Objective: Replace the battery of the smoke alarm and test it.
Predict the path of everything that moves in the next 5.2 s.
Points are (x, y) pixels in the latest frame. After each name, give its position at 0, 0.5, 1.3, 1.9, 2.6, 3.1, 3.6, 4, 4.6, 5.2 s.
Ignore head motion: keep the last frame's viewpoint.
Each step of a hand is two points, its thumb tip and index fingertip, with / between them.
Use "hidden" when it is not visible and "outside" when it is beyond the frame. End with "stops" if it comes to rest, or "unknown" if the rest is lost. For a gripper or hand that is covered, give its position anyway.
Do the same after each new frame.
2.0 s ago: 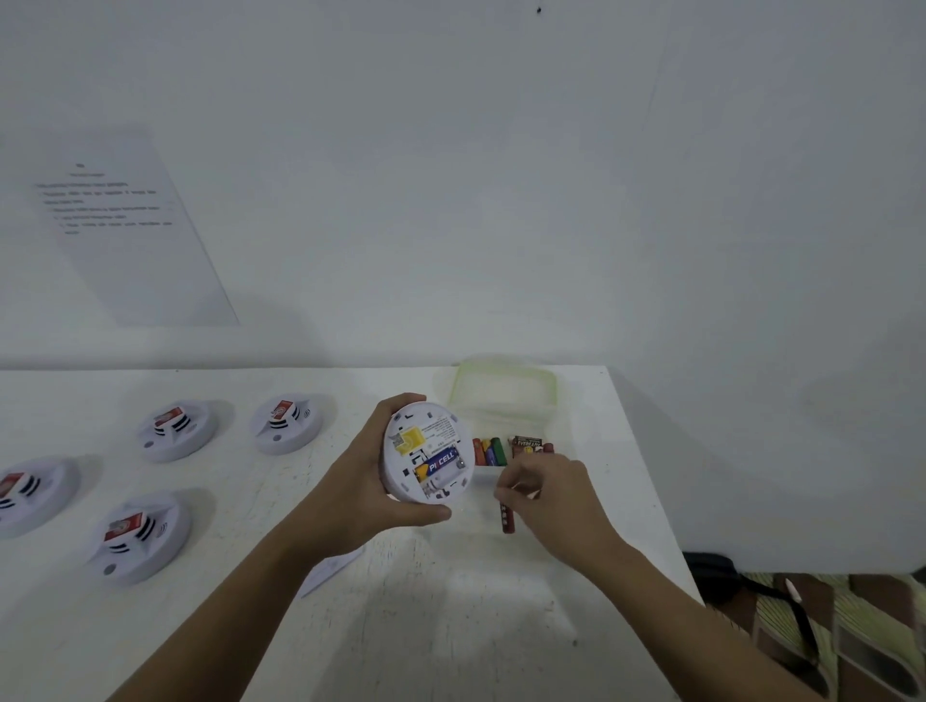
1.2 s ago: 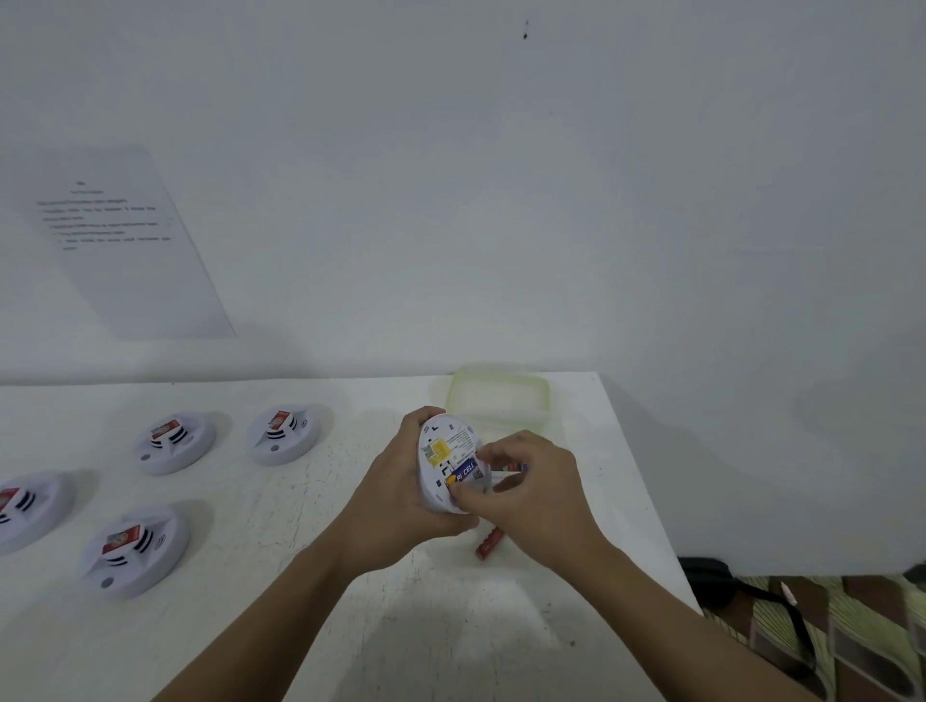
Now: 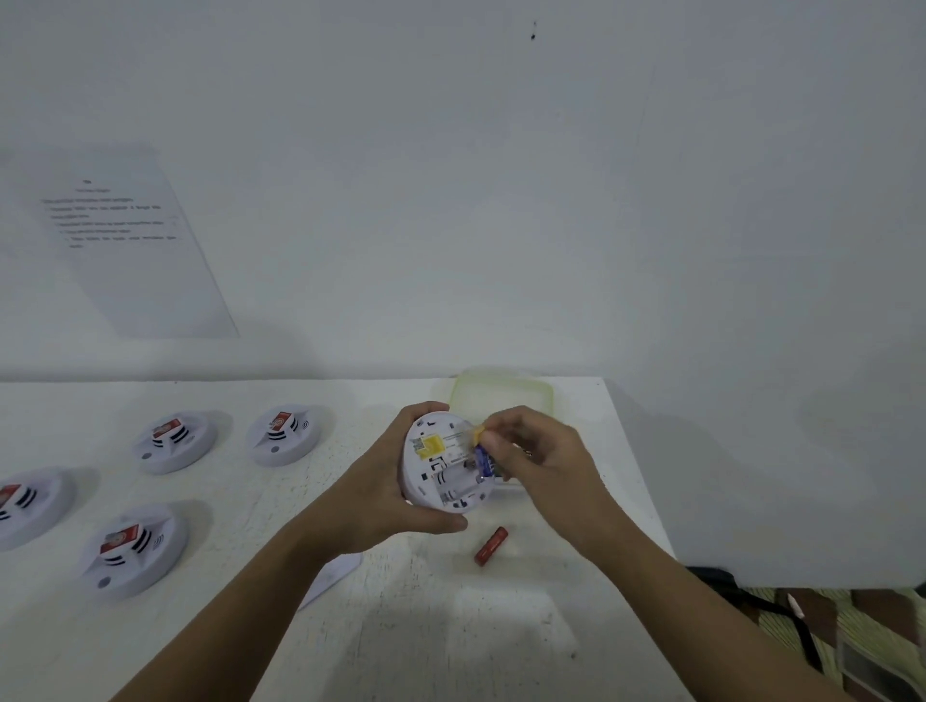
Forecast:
white round smoke alarm: (446, 462) (421, 463) (399, 446) (390, 428) (411, 437) (411, 446) (413, 441) (390, 431) (389, 432) (417, 437)
blue and yellow battery: (482, 454) (495, 519) (507, 562) stops
orange-red battery: (475, 462) (475, 462) (475, 462) (463, 454) (447, 443) (432, 468) (427, 464) (403, 450) (402, 452) (433, 458)
blue and yellow battery: hidden (465, 463) (465, 463) (465, 463) (465, 463) (465, 463) (465, 463) (465, 463) (460, 448) (440, 423)
left hand: (465, 519)/(454, 414) (441, 528)/(424, 410) (420, 504)/(402, 397) (408, 479)/(394, 384) (439, 492)/(411, 392) (449, 502)/(412, 398) (436, 496)/(411, 396) (412, 480)/(386, 392) (408, 479)/(386, 395) (441, 489)/(422, 397)
right hand: (487, 436)/(481, 438) (504, 500)/(503, 505) (487, 438)/(481, 435) (472, 455)/(469, 453) (458, 432)/(466, 427) (436, 454)/(438, 449) (492, 394)/(461, 431) (457, 454)/(464, 444) (464, 467)/(460, 455) (452, 423)/(451, 409)

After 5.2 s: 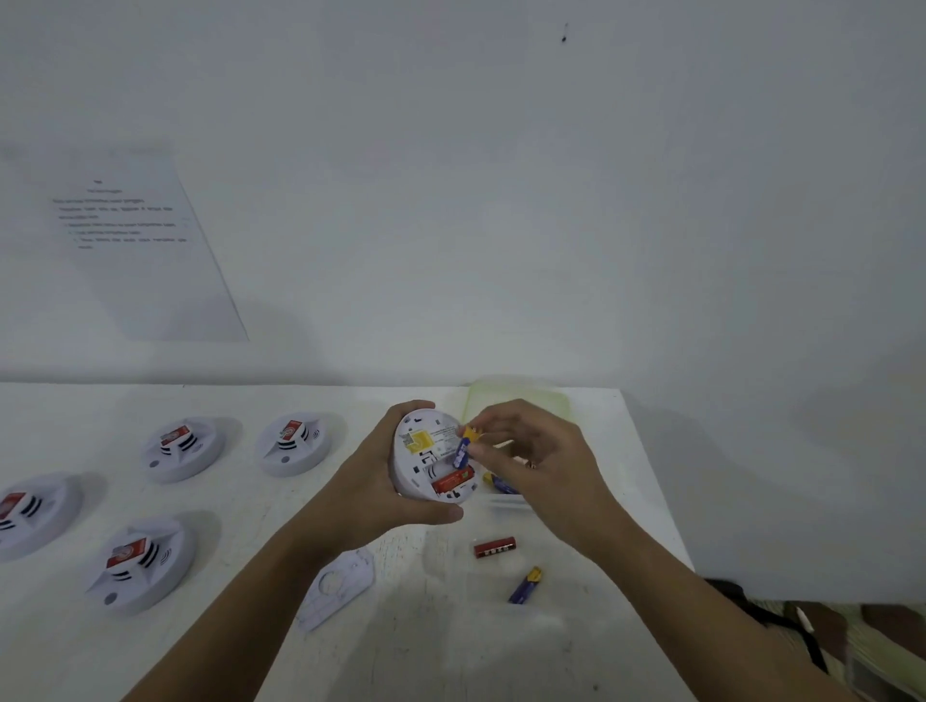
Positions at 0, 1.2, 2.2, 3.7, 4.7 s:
white round smoke alarm: (437, 456) (446, 473) (197, 501) (287, 472) (277, 458)
white alarm back plate: (334, 586) (334, 586) (334, 585) (290, 469) (285, 450)
orange-red battery: (453, 479) (452, 508) (218, 527) hidden (278, 495)
blue and yellow battery: (464, 447) (458, 482) (208, 512) hidden hidden
left hand: (461, 512)/(441, 414) (472, 532)/(454, 427) (216, 571)/(209, 448) (296, 531)/(288, 426) (295, 515)/(280, 410)
right hand: (475, 444)/(474, 429) (440, 496)/(474, 447) (331, 607)/(321, 542) (254, 496)/(273, 464) (241, 474)/(269, 426)

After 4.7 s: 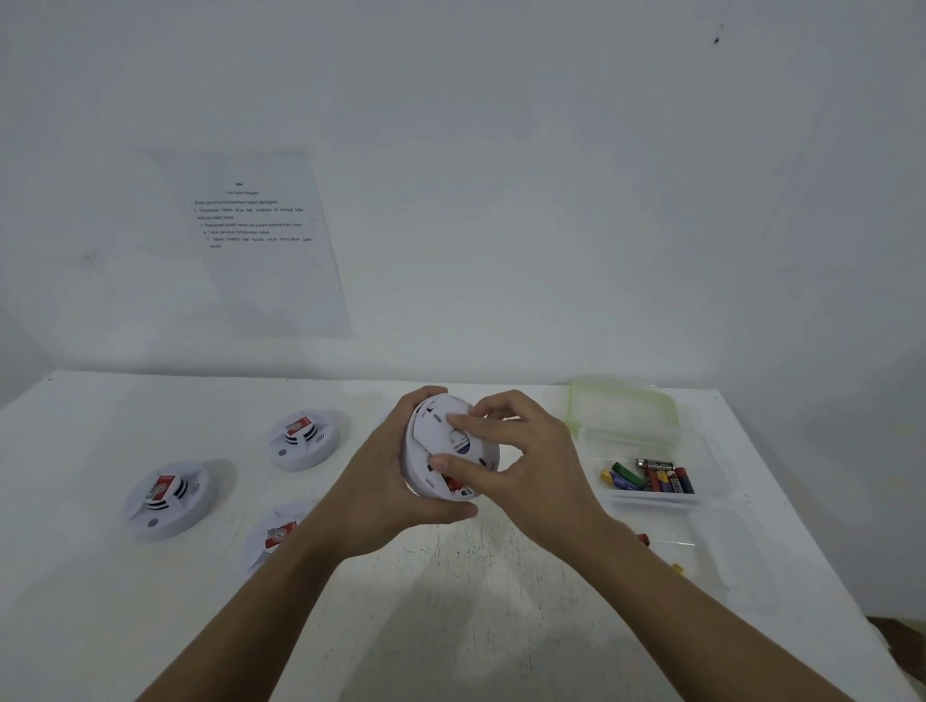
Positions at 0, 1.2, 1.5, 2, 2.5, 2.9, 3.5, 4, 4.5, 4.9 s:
white round smoke alarm: (450, 447) (452, 447) (453, 447) (460, 447) (460, 448) (458, 447) (454, 442) (460, 439) (449, 425) (441, 423)
left hand: (472, 502)/(448, 401) (479, 504)/(461, 404) (477, 503)/(458, 405) (489, 499)/(471, 399) (483, 499)/(465, 401) (489, 501)/(468, 397) (488, 499)/(469, 387) (470, 491)/(456, 405) (463, 487)/(423, 385) (436, 468)/(406, 388)
right hand: (435, 461)/(447, 416) (438, 463)/(461, 410) (433, 453)/(458, 414) (442, 440)/(479, 420) (437, 445)/(447, 406) (447, 436)/(470, 416) (449, 428)/(474, 420) (481, 405)/(471, 391) (492, 410)/(474, 380) (472, 431)/(474, 380)

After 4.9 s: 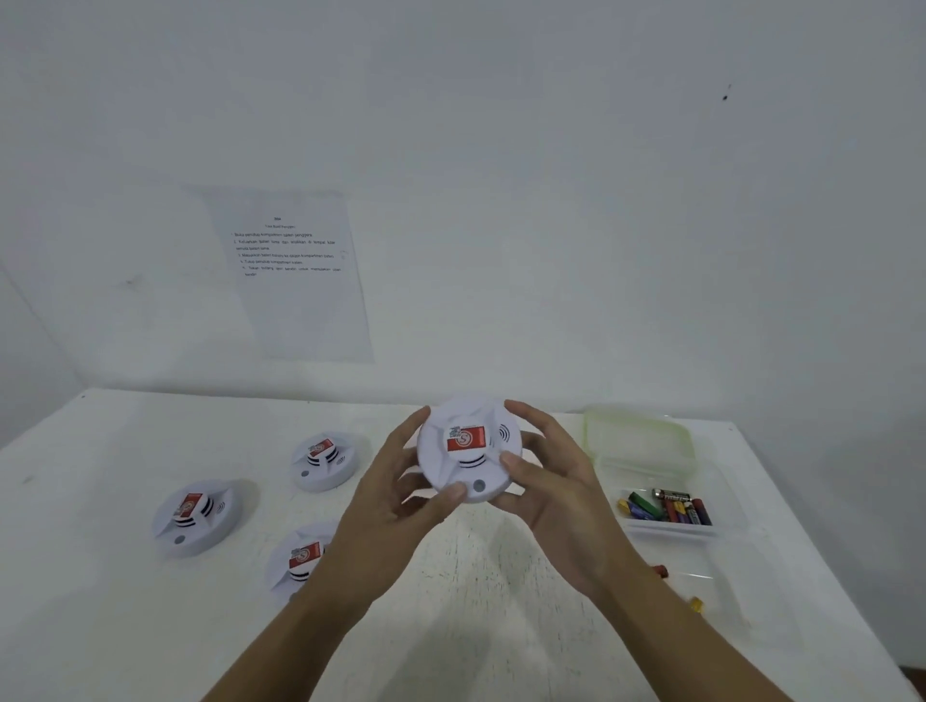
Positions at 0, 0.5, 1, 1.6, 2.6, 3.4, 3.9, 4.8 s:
white round smoke alarm: (469, 447) (464, 486) (460, 491) (463, 486) (459, 533) (453, 555) stops
left hand: (465, 491)/(436, 413) (441, 494)/(439, 431) (449, 518)/(440, 442) (445, 510)/(448, 447) (441, 558)/(443, 497) (439, 596)/(440, 519) (444, 601)/(428, 502) (442, 608)/(431, 510)
right hand: (499, 456)/(500, 407) (473, 554)/(476, 435) (466, 556)/(476, 440) (467, 542)/(478, 438) (454, 592)/(477, 495) (450, 613)/(470, 518) stops

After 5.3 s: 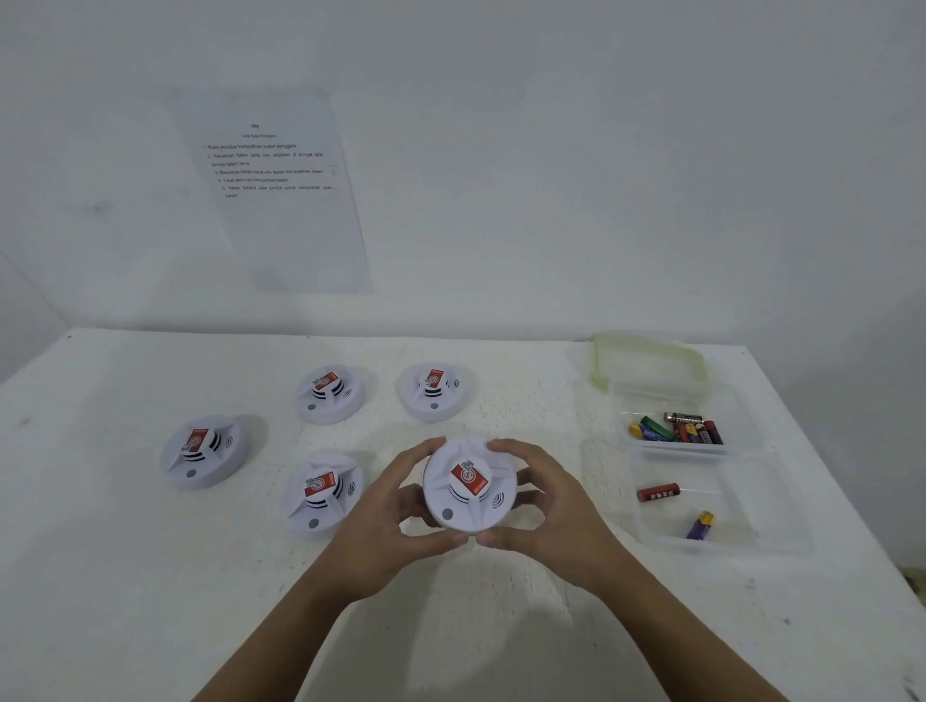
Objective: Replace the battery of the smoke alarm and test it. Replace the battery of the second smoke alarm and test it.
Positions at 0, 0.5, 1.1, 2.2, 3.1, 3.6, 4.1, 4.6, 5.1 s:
white round smoke alarm: (323, 491) (323, 491) (323, 491) (319, 491) (462, 389) (626, 417) (639, 437) (642, 430) (635, 418)
white alarm back plate: hidden hidden hidden hidden hidden (631, 413) (636, 434) (644, 428) (635, 413)
left hand: (466, 535)/(448, 444) (465, 523)/(452, 458) (459, 532)/(453, 465) (333, 530)/(320, 445) (478, 428)/(471, 338) (635, 457)/(605, 377) (660, 509)/(609, 385) (669, 497)/(621, 370) (659, 484)/(622, 367)
right hand: (473, 534)/(487, 449) (472, 532)/(480, 458) (461, 537)/(475, 466) (352, 521)/(363, 464) (483, 385)/(481, 356) (629, 416)/(619, 377) (644, 441)/(652, 403) (630, 448)/(635, 391) (618, 418)/(643, 378)

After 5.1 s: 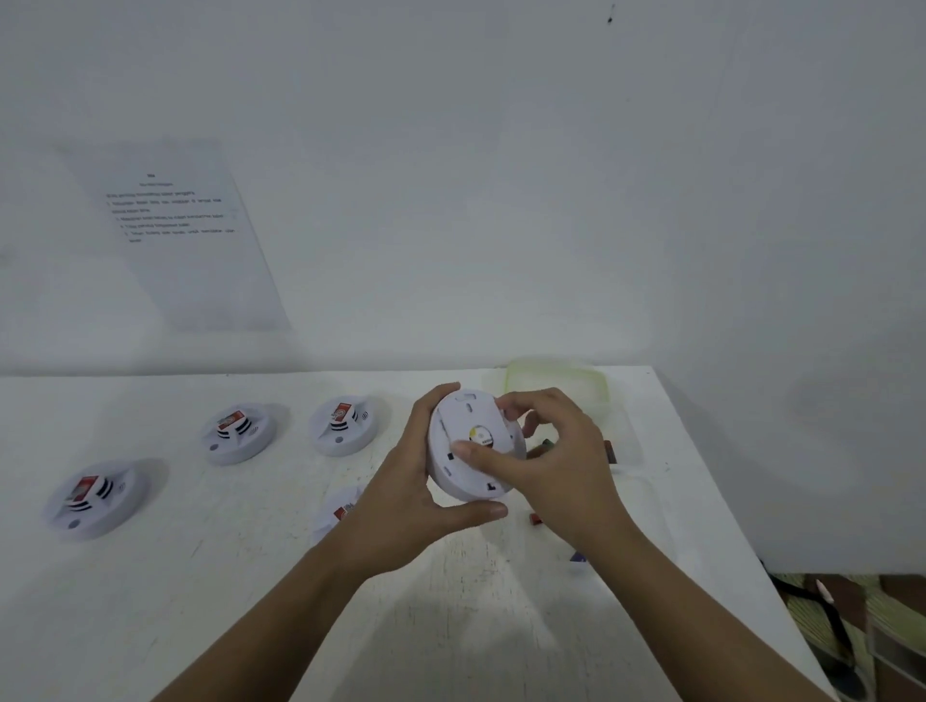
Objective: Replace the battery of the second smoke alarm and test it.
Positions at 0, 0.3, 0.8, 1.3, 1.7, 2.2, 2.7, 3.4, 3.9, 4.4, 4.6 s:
white round smoke alarm: (475, 444) (479, 444) (480, 444) (452, 465) (401, 468) (334, 473) (366, 505) (461, 444) (496, 429) (510, 422) (506, 420)
white alarm back plate: (479, 440) (484, 442) (484, 442) (462, 462) (493, 449) (431, 570) (441, 617) stops
blue battery with white lettering: hidden hidden hidden hidden (411, 495) (352, 496) (379, 531) (472, 475) (507, 456) (520, 448) (515, 447)
left hand: (505, 508)/(468, 396) (508, 499)/(481, 396) (505, 504)/(488, 395) (476, 524)/(464, 421) (425, 527)/(397, 417) (365, 535)/(337, 430) (389, 573)/(365, 454) (486, 510)/(458, 391) (530, 482)/(494, 387) (536, 473)/(509, 385) (533, 469)/(501, 378)
right hand: (460, 445)/(494, 405) (459, 441)/(499, 410) (465, 447)/(494, 408) (438, 466)/(468, 440) (484, 436)/(493, 396) (433, 595)/(436, 542) (449, 609)/(459, 582) (501, 465)/(495, 453) (495, 465)/(514, 442) (519, 454)/(535, 444) (520, 444)/(528, 440)

